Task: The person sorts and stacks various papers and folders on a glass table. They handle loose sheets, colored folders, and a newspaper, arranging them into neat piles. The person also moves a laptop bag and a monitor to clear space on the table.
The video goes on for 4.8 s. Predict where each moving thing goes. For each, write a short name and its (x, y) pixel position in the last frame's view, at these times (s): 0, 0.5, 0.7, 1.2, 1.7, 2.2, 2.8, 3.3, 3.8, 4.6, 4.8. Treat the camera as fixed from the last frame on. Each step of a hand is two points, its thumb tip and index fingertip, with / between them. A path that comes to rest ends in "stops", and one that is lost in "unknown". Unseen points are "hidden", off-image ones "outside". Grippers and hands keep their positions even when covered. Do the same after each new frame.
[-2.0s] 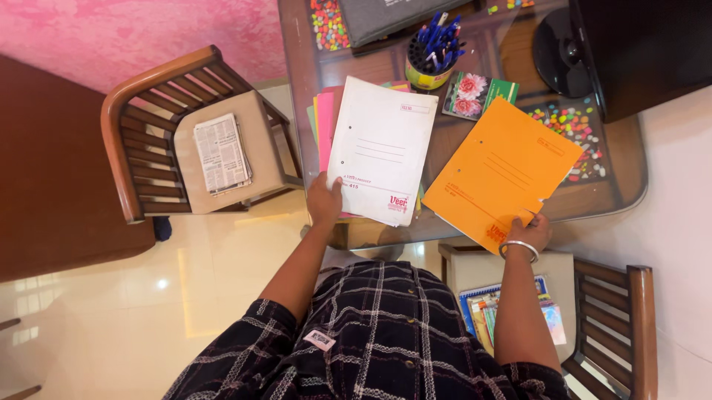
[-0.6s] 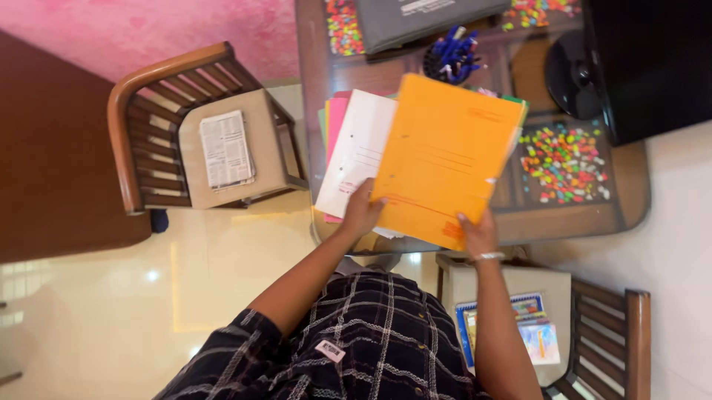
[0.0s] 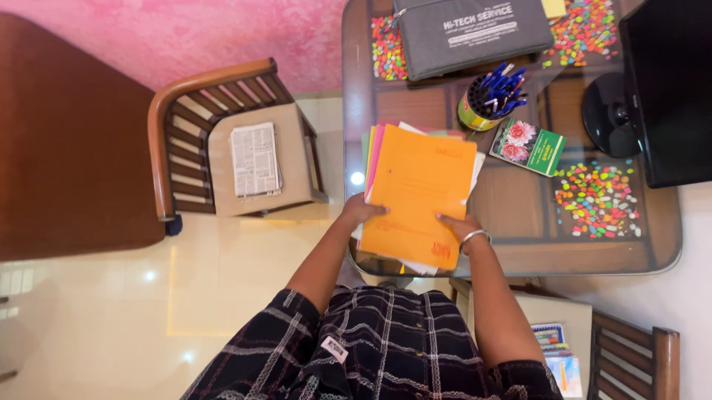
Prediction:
orange folder: (419, 197) (439, 240) (432, 226) (443, 221) (448, 186) (414, 185) (414, 176) (423, 197) stops
stack of colored folders: (374, 172) (437, 214) (437, 204) (453, 194) (475, 103) (423, 118) (419, 113) (364, 176) stops
folded newspapers: (256, 160) (256, 160) (256, 160) (256, 160) (256, 160) (256, 160) (256, 160) (256, 160) (256, 160) (244, 172) (243, 172)
left hand: (388, 211)/(381, 199) (381, 214)/(390, 192) (387, 214)/(388, 176) (404, 212)/(405, 184) (404, 194)/(400, 171) (389, 214)/(358, 171) (375, 241)/(375, 189) (282, 190)/(278, 179) (214, 187)/(214, 182) (234, 199)/(228, 191) (231, 196)/(231, 192)
right hand: (438, 216)/(445, 218) (448, 227)/(469, 206) (457, 240)/(493, 217) (458, 234)/(476, 221) (461, 218)/(472, 210) (420, 241)/(465, 203) (421, 253)/(448, 200) (331, 196)/(347, 170) (270, 186)/(273, 182) (248, 199)/(263, 190) (245, 202)/(262, 193)

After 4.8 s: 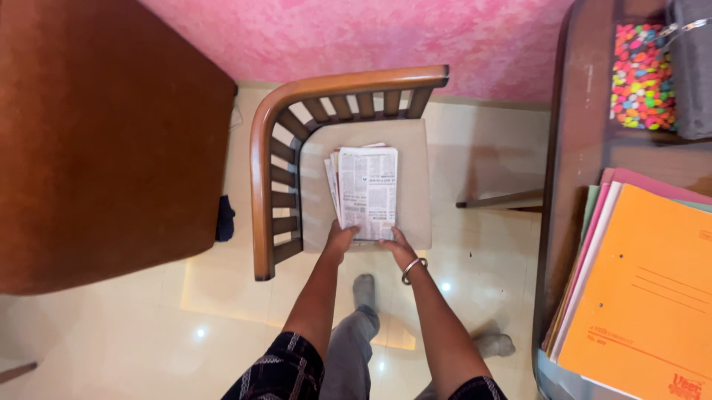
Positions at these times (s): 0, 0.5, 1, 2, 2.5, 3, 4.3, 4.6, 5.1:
folded newspapers: (366, 192) (366, 188) (368, 189) (669, 266) (686, 255) (692, 256) outside stops
left hand: (359, 225)/(354, 216) (357, 225)/(349, 213) (361, 224)/(355, 205) (612, 325)/(599, 269) (673, 299)/(631, 263) (670, 345)/(671, 269) outside outside outside
right hand: (377, 236)/(389, 222) (377, 238)/(389, 223) (379, 240)/(389, 223) (686, 343)/(710, 305) (707, 306)/outside (667, 336)/outside outside outside outside

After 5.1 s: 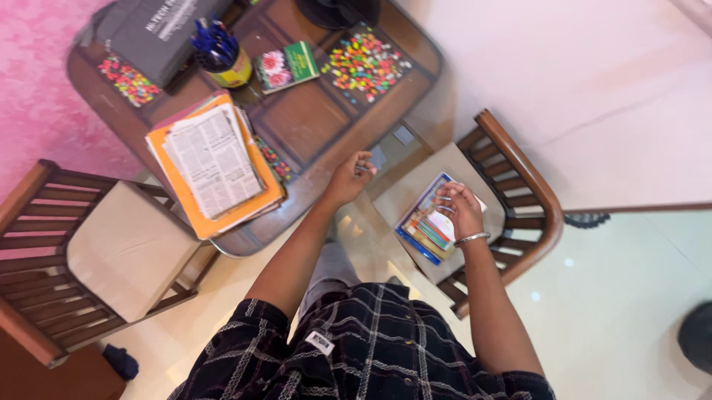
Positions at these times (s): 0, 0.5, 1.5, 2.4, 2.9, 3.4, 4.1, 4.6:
green booklet with flower cover: (287, 67) (300, 83) (371, 129) (463, 212) (474, 203) stops
yellow sticky note pad: outside outside outside outside outside outside outside (300, 56)
left hand: (373, 171)/(368, 157) (306, 97)/(299, 80) (356, 114)/(354, 104) (444, 225)/(438, 205) (382, 145)/(383, 138) (283, 15)/(281, 7) outside (287, 36)/(271, 16)
right hand: (453, 191)/(447, 187) (367, 96)/(347, 103) (380, 135)/(380, 138) (477, 218)/(476, 209) (416, 137)/(406, 132) (294, 22)/(287, 21) (306, 15)/(300, 14) (327, 54)/(321, 52)

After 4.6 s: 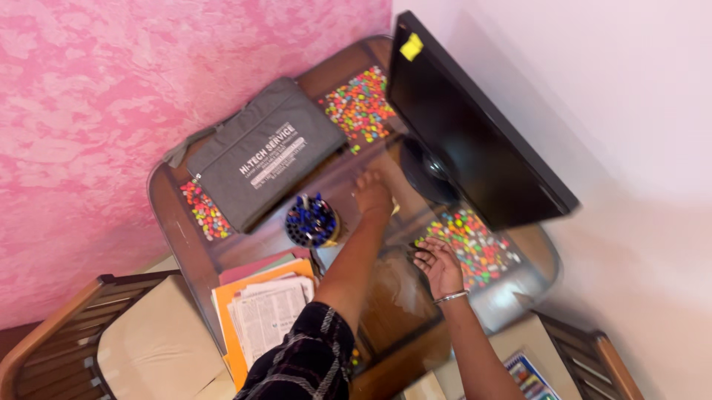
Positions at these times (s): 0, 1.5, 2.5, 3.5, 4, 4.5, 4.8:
yellow sticky note pad: (393, 206) outside outside outside outside outside (293, 358)
stack of notebooks and books: (528, 380) (528, 380) outside outside outside (363, 384) (306, 341)
left hand: (388, 195)/(376, 171) outside outside outside outside outside/(318, 396) (276, 382)/(258, 359)
right hand: (438, 249)/(431, 240) outside outside outside outside outside/(383, 384) (308, 352)/(315, 333)

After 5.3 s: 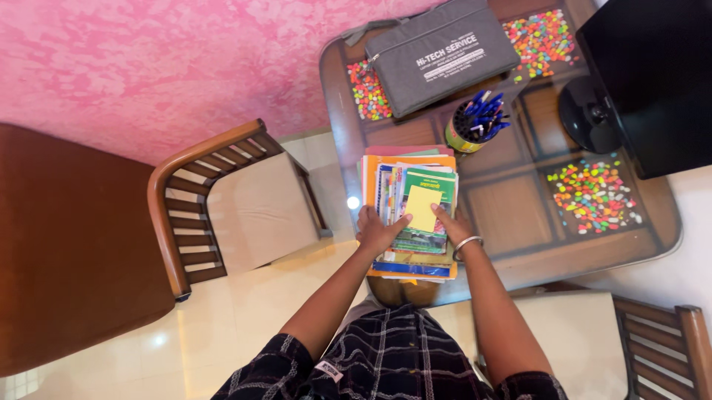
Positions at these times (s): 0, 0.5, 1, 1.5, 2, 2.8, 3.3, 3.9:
orange folder: (372, 183) (375, 202) (401, 192) (502, 210) (484, 218) (510, 196) (521, 197) (522, 189)
stack of colored folders: (406, 150) (410, 154) (449, 163) (554, 234) (559, 245) (584, 230) (592, 227) (592, 220)
green booklet with flower cover: (425, 209) (435, 208) (459, 227) (523, 278) (523, 278) (546, 250) (560, 252) (555, 244)
yellow sticky note pad: (422, 208) (427, 211) (449, 227) (510, 274) (512, 272) (534, 245) (549, 247) (547, 239)
stack of notebooks and books: (412, 222) (418, 224) (434, 239) (487, 270) (487, 269) (511, 244) (525, 246) (523, 239)
left hand: (407, 222)/(372, 210) (390, 215)/(379, 224) (416, 217)/(395, 212) (486, 226)/(478, 209) (445, 247)/(419, 221) (473, 227)/(454, 198) (470, 247)/(487, 200) (460, 232)/(492, 199)
right hand: (435, 208)/(439, 207) (452, 207)/(446, 216) (473, 232)/(460, 241) (524, 298)/(498, 293) (517, 299)/(497, 289) (595, 279)/(567, 266) (540, 277)/(530, 278) (465, 275)/(526, 286)

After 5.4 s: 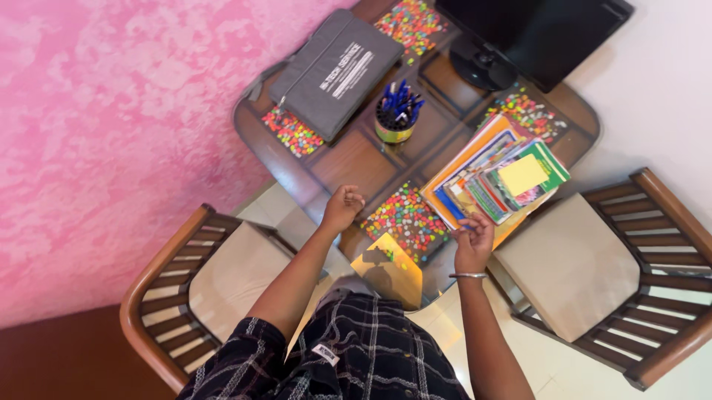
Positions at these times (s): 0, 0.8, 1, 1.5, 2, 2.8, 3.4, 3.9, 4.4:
gray laptop bag: (337, 73) (322, 65) (321, 59) (323, 83) (318, 114) (323, 154) (316, 146) stops
black monitor: (534, 33) (534, 33) (534, 33) (534, 33) (534, 33) (534, 33) (534, 33) outside outside
left hand: (363, 199)/(357, 187) (267, 90)/(245, 80) (267, 73)/(248, 44) (276, 101)/(257, 87) (288, 146)/(258, 142) (321, 156)/(290, 139) (471, 87)/(464, 64) (492, 69)/(484, 48) (471, 44)/(458, 27)
right hand: (463, 226)/(476, 213) (352, 156)/(352, 148) (328, 142)/(333, 132) (319, 129)/(336, 117) (333, 156)/(352, 141) (396, 172)/(392, 164) (548, 72)/(566, 53) (554, 31)/(557, 25) outside

